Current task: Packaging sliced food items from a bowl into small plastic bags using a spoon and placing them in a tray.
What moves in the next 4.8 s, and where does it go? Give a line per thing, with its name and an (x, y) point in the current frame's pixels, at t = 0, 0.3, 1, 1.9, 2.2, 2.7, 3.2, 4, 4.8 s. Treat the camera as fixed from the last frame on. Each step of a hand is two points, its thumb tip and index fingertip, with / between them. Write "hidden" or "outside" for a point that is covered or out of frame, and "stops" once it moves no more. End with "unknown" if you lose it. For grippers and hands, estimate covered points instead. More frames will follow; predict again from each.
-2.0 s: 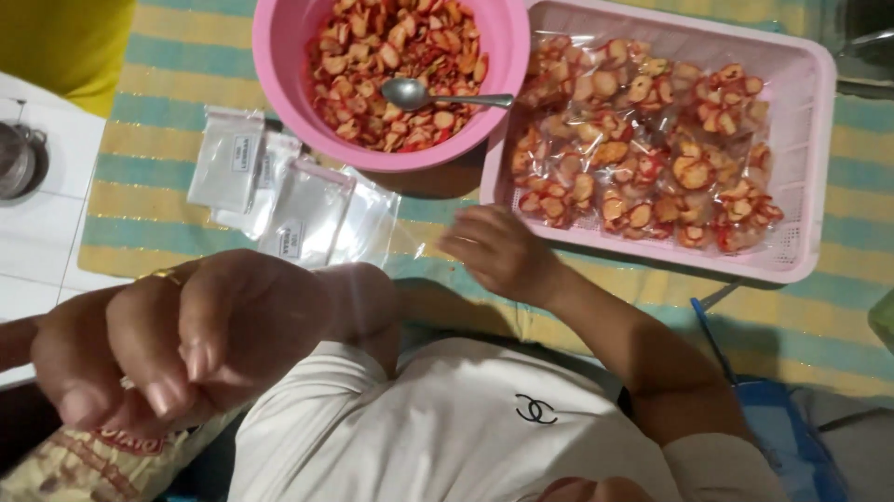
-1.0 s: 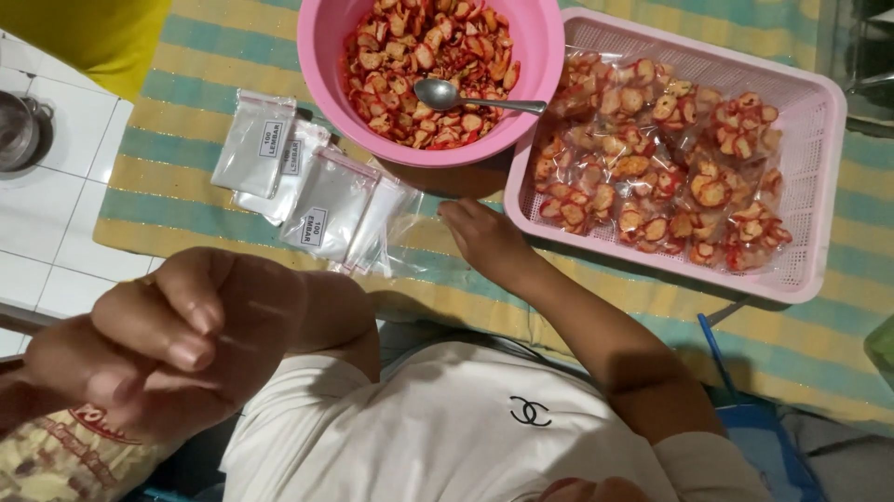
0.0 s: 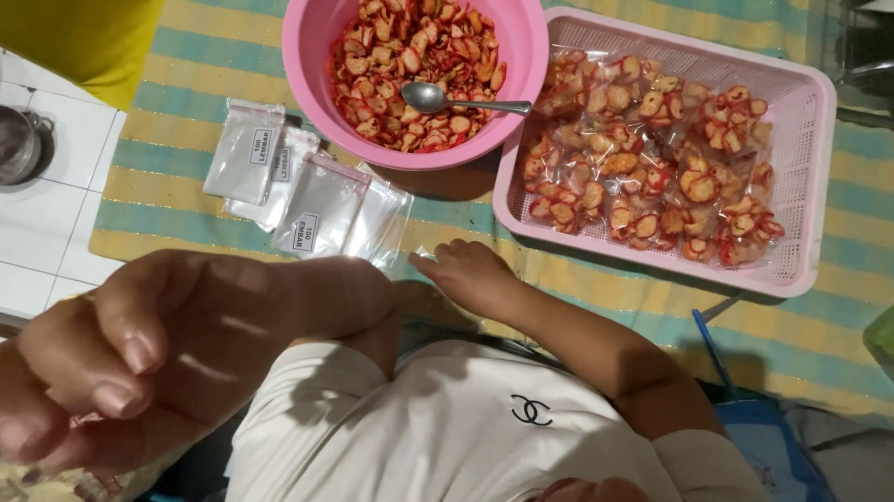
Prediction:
small clear plastic bag: (419, 262) (458, 265) (572, 159) (578, 154) (580, 151) (581, 154) (577, 150) (572, 168) (566, 155)
left hand: (52, 460)/(49, 453) (110, 408)/(110, 366) (537, 123)/(534, 76) (544, 136)/(540, 143) (544, 134)/(547, 133) (549, 138)/(545, 133) (545, 138)/(532, 132) (569, 162)/(569, 155) (560, 128)/(552, 129)
right hand: (449, 278)/(413, 256) (488, 255)/(442, 223) (615, 159)/(638, 141) (621, 158)/(652, 139) (622, 158)/(654, 138) (622, 157)/(654, 138) (601, 160)/(628, 138) (604, 163)/(599, 152) (591, 165)/(623, 133)

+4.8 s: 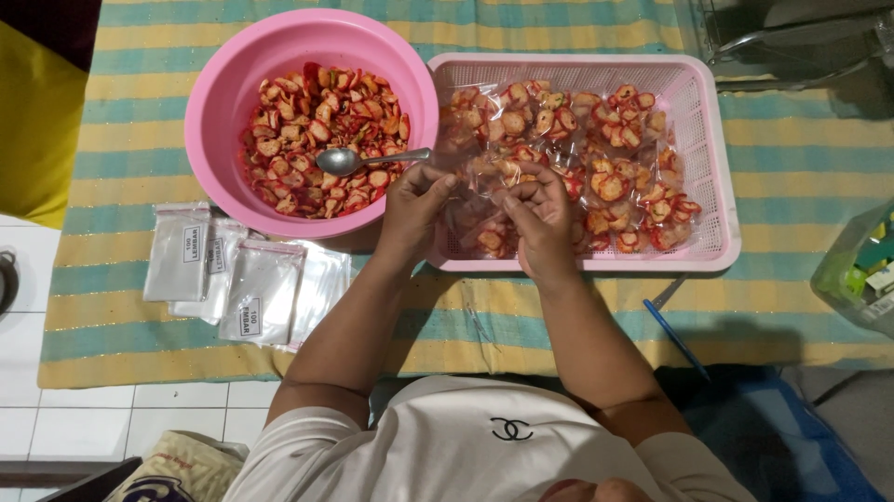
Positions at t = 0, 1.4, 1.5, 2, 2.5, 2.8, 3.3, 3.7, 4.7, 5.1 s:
metal spoon: (366, 159) (366, 159) (366, 159) (361, 159) (340, 145) (330, 168) (345, 175) (363, 180) (404, 121) (422, 121)
small clear plastic bag: (475, 199) (221, 131) (205, 132) (202, 138) (198, 135) (200, 132) (200, 132) (203, 132) (277, 127) (308, 130)
left hand: (464, 176)/(459, 177) (191, 160)/(203, 170) (159, 171)/(177, 170) (156, 181)/(169, 170) (154, 174)/(166, 167) (159, 176)/(168, 168) (158, 176)/(169, 170) (159, 174)/(173, 169) (264, 134)/(269, 131) (292, 133)/(300, 134)
right hand: (507, 199)/(528, 163) (510, 198)/(517, 174) (475, 198)/(480, 171) (394, 169)/(403, 159) (377, 151)/(369, 144) (360, 168)/(354, 162) (380, 172)/(371, 163) (393, 170)/(393, 172) (463, 117)/(451, 116) (480, 116)/(472, 115)

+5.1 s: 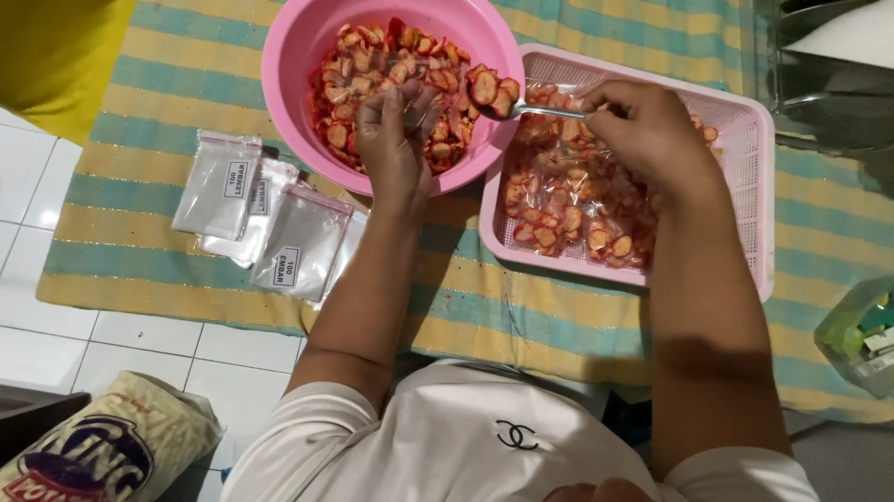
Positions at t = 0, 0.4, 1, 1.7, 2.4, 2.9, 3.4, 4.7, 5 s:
metal spoon: (532, 109) (510, 107) (487, 87) (486, 63) (482, 129) (451, 120) (451, 120) (447, 106) (459, 128)
small clear plastic bag: (407, 92) (415, 94) (423, 97) (421, 81) (414, 82) (397, 113) (392, 118) (390, 86) (391, 85)
left hand: (393, 91)/(396, 94) (401, 89)/(400, 93) (415, 92)/(414, 90) (400, 94)/(400, 93) (378, 92)/(379, 93) (384, 95)/(388, 97) (378, 98)/(380, 95) (360, 99)/(356, 91) (361, 98)/(357, 93)
right hand: (594, 117)/(580, 114) (574, 115)/(555, 118) (550, 88)/(537, 100) (537, 80)/(529, 65) (526, 138)/(515, 142) (508, 221)/(501, 226) (502, 234)/(507, 238) (477, 120)/(472, 125) (499, 123)/(504, 139)

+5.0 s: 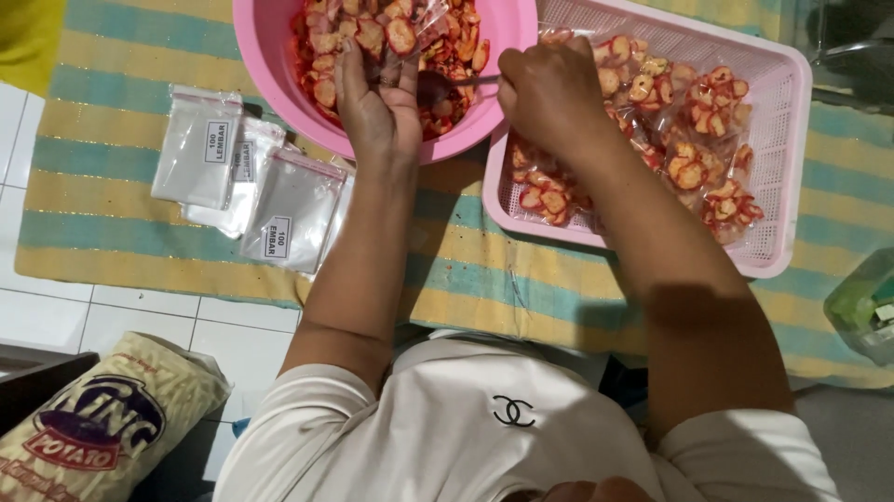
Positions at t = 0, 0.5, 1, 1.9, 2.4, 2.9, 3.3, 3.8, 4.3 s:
metal spoon: (465, 82) (453, 91) (462, 110) (537, 61) (496, 13) (497, 15) (497, 17) outside outside
small clear plastic bag: (387, 31) (388, 27) (387, 26) (388, 27) (399, 32) (407, 29) (392, 31) (403, 29) (377, 27)
left hand: (353, 47)/(349, 39) (354, 49)/(347, 41) (356, 49)/(348, 39) (354, 48)/(355, 42) (371, 44)/(371, 33) (379, 42)/(388, 36) (370, 45)/(376, 31) (372, 43)/(387, 37) (361, 48)/(375, 39)
right hand: (511, 77)/(516, 95) (483, 96)/(493, 102) (486, 108)/(491, 121) (612, 58)/(603, 67) (576, 9)/(579, 14) unknown

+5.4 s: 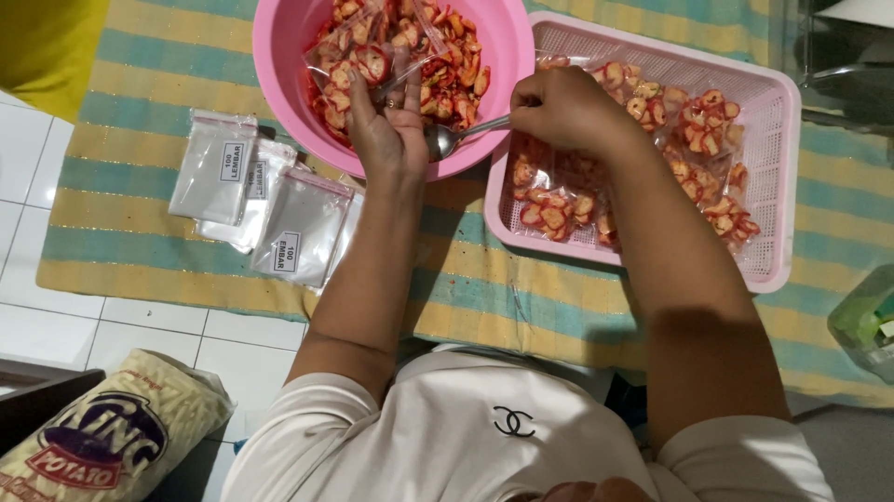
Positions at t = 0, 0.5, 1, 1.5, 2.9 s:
metal spoon: (469, 131) (511, 98) (483, 43) (472, 9) (567, 19)
small clear plastic bag: (374, 49) (376, 49) (395, 49) (418, 51) (393, 48)
left hand: (354, 72)/(367, 56) (354, 74)/(367, 56) (375, 66)/(390, 58) (386, 73)/(386, 66) (391, 73)/(377, 63)
right hand: (511, 116)/(514, 127) (578, 89)/(570, 100) (553, 43)/(547, 54) (544, 21)/(544, 21) (612, 44)/(603, 31)

